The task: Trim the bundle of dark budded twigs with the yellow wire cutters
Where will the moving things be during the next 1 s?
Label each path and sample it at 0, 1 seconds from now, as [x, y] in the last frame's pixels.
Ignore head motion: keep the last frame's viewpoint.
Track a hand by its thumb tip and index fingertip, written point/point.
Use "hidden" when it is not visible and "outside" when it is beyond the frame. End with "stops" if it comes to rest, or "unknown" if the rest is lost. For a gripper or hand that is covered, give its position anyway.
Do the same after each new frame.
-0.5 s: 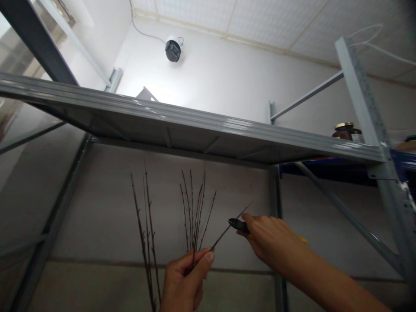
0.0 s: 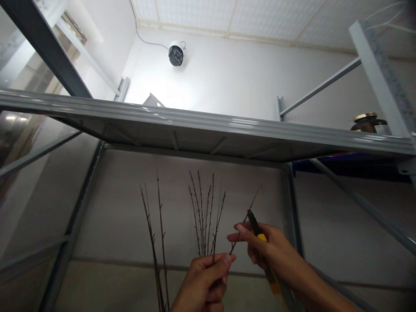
bundle of dark budded twigs: [195, 273] [214, 234]
left hand: [230, 254]/[233, 261] [221, 242]/[219, 235]
right hand: [238, 223]/[238, 233] [242, 232]/[248, 215]

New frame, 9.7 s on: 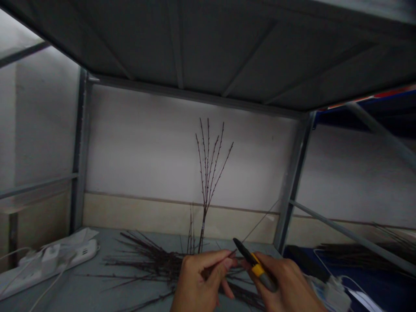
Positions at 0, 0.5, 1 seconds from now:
yellow wire cutters: [256, 267] [235, 273] [215, 278]
bundle of dark budded twigs: [228, 258] [197, 285] [175, 308]
left hand: [231, 258]/[237, 254] [192, 248]/[197, 249] [169, 260]/[175, 256]

